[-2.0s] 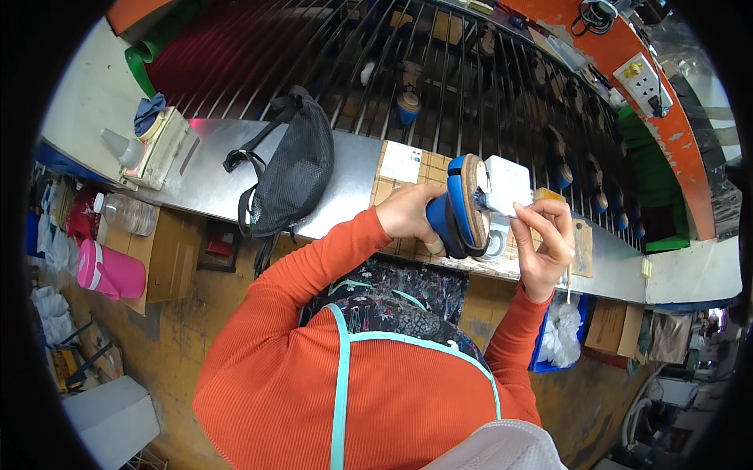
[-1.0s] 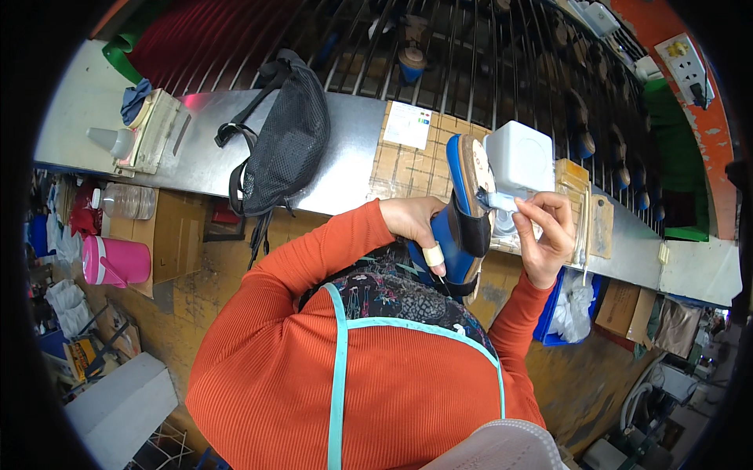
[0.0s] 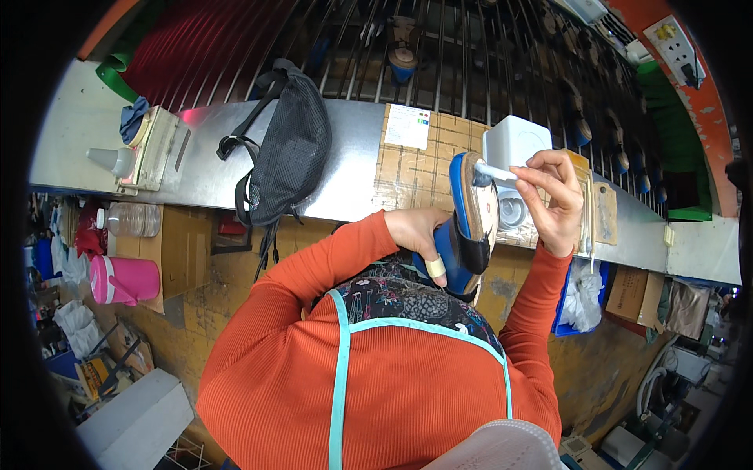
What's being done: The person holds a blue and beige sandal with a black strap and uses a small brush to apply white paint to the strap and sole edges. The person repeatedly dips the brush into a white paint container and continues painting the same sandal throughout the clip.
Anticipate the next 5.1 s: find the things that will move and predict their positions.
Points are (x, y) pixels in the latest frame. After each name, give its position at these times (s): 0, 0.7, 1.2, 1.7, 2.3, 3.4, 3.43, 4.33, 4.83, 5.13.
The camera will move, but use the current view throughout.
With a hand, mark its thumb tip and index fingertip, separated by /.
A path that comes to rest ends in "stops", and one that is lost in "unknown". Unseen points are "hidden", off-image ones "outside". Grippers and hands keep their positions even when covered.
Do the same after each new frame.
black-strapped sandal on blue last: (467, 226) (459, 227) (409, 179) (371, 178) (455, 186) (446, 192) (446, 192) (424, 181) (427, 180) (426, 175)
small white brush: (499, 174) (495, 186) (529, 228) (524, 225) (496, 192) (486, 169) (486, 170) (455, 183) (459, 169) (454, 182)
left hand: (439, 284)/(471, 251) (432, 282)/(479, 243) (340, 184)/(444, 145) (314, 113)/(433, 147) (435, 144)/(470, 152) (442, 161)/(450, 174) (443, 160)/(451, 175) (406, 127)/(438, 152) (414, 130)/(437, 156) (415, 123)/(441, 140)
right hand: (516, 182)/(515, 167) (504, 195)/(512, 182) (530, 233)/(533, 230) (530, 228)/(530, 229) (509, 209)/(519, 198) (499, 183)/(503, 167) (498, 185)/(502, 169) (465, 202)/(471, 186) (469, 185)/(478, 171) (466, 199)/(471, 183)

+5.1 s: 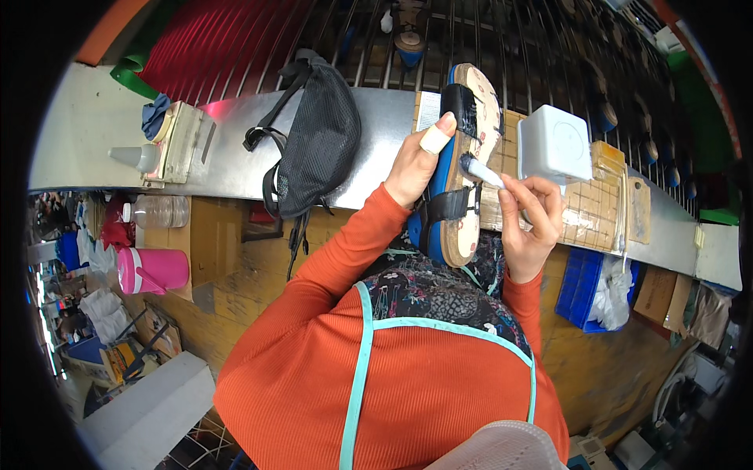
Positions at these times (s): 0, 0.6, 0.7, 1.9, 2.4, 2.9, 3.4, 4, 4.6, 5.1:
black-strapped sandal on blue last: (459, 167) (465, 154) (466, 154) (478, 160) (448, 146) (445, 147) (450, 149) (461, 187) (462, 243) (459, 223)
small white brush: (487, 175) (491, 198) (491, 203) (526, 170) (486, 214) (485, 197) (490, 211) (488, 223) (462, 236) (505, 198)
left hand: (446, 113)/(473, 131) (458, 99)/(476, 122) (459, 98)/(477, 121) (469, 96)/(495, 120) (435, 95)/(450, 116) (436, 99)/(449, 120) (445, 84)/(458, 107) (469, 117)/(501, 141) (482, 210)/(506, 250) (468, 159)/(521, 210)
right hand: (499, 193)/(505, 177) (504, 212)/(508, 197) (506, 214)/(510, 200) (530, 192)/(534, 179) (500, 230)/(504, 216) (495, 214)/(503, 198) (504, 222)/(506, 209) (510, 222)/(506, 212) (485, 224)/(472, 213) (528, 199)/(522, 184)

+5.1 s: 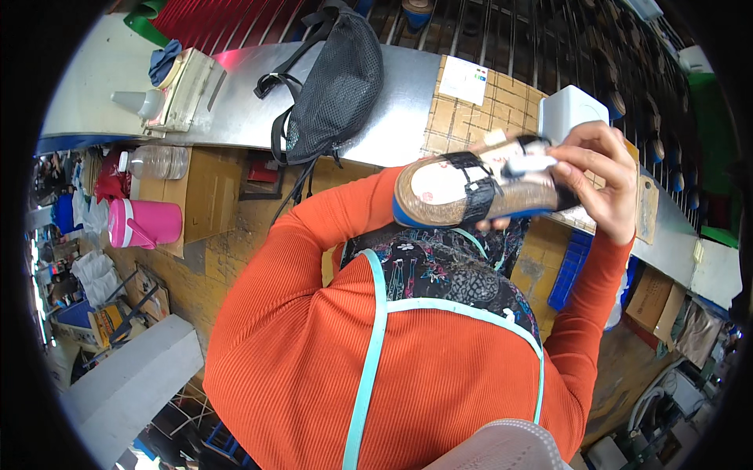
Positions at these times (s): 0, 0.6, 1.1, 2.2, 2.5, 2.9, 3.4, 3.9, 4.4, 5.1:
black-strapped sandal on blue last: (480, 186) (498, 121) (479, 94) (524, 33) stops
black-strapped sandal on blue last: (613, 98) (613, 98) (613, 98) (613, 98) hidden hidden hidden (518, 182) (449, 159) (410, 77)
small white brush: (533, 163) (537, 123) (599, 186) (635, 181) (631, 89) (629, 110) (621, 147) (603, 203) (571, 214) (570, 190)
left hand: (494, 124)/(543, 181) (474, 66)/(505, 101) (473, 69)/(509, 96) (484, 25)/(506, 48) (500, 57)/(521, 69) (511, 46)/(534, 58) (523, 48)/(551, 60) (493, 186)/(527, 181) (394, 134)/(452, 94) (383, 128)/(363, 48)
right hand: (556, 167)/(552, 150) (546, 146)/(554, 129) (590, 196)/(593, 189) (636, 188)/(627, 177) (617, 89)/(620, 93) (596, 76)/(604, 59) (649, 92)/(648, 87) (551, 235)/(576, 209) (575, 224)/(576, 227) (574, 200)/(579, 201)

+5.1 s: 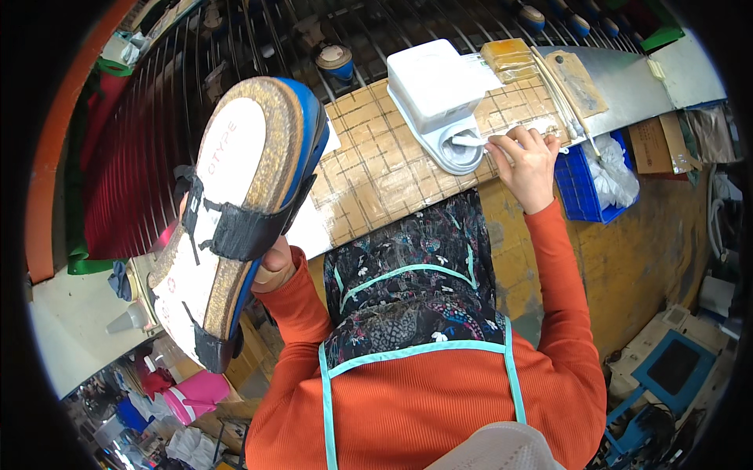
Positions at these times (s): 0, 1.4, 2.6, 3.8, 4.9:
black-strapped sandal on blue last: (241, 217) (373, 177) (377, 182) hidden (383, 183)
small white brush: (480, 142) (410, 153) (422, 102) (422, 129) (426, 133)
left hand: (263, 261)/(209, 210) (346, 163)/(333, 142) (351, 166)/(351, 150) unknown
right hand: (491, 147)/(496, 144) (427, 167)/(422, 148) (447, 116)/(441, 91) (455, 134)/(441, 114) (463, 131)/(449, 112)

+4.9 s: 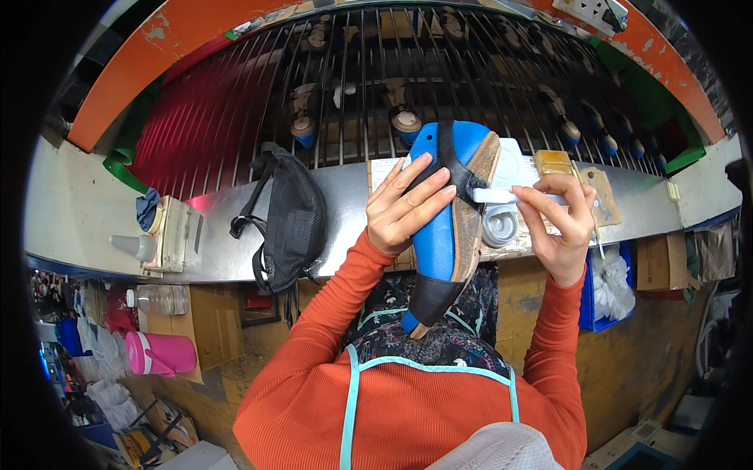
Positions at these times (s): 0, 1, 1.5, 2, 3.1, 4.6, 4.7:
black-strapped sandal on blue last: (449, 226) (440, 211) (433, 218) hidden (433, 209) (416, 207) (416, 207)
small white brush: (498, 196) (486, 228) (474, 218) (476, 207) (479, 215) (462, 254) (461, 255)
left hand: (439, 202)/(451, 187) (432, 186)/(431, 166) (425, 199)/(434, 185) unknown
right hand: (519, 203)/(518, 186) (495, 233)/(493, 219) (485, 236)/(490, 219) (484, 226)/(494, 209) (492, 230)/(496, 213) (475, 259)/(478, 244) (476, 256)/(479, 242)

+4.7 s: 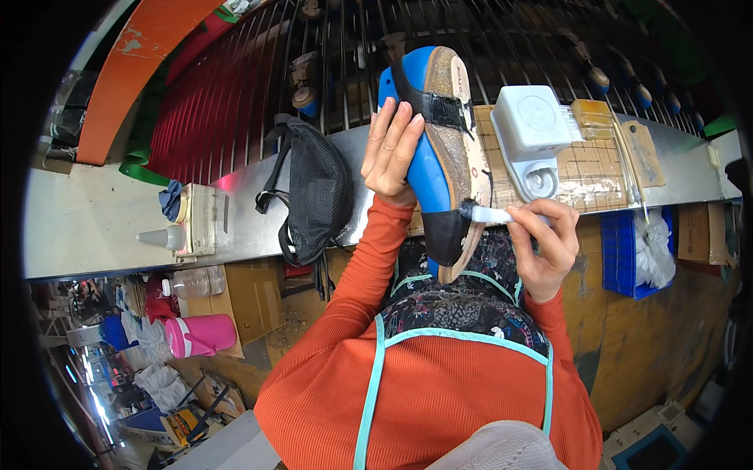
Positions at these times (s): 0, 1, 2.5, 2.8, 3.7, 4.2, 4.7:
black-strapped sandal on blue last: (440, 162) (448, 142) (458, 158) (457, 162) (452, 148) (457, 142) (486, 146)
small white brush: (494, 215) (511, 163) (554, 186) (552, 194) (508, 195) (508, 187) (522, 158)
left hand: (427, 134)/(423, 112) (437, 123)/(429, 96) (447, 140)/(433, 105) (447, 143)/(440, 111) (435, 139)/(432, 103) (442, 133)/(434, 94) (472, 140)/(465, 104)
right hand: (511, 216)/(513, 201) (520, 180)/(523, 164) (564, 194)/(566, 192) (561, 200)/(560, 197) (518, 212)/(524, 198) (516, 200)/(519, 182) (534, 171)/(532, 151)

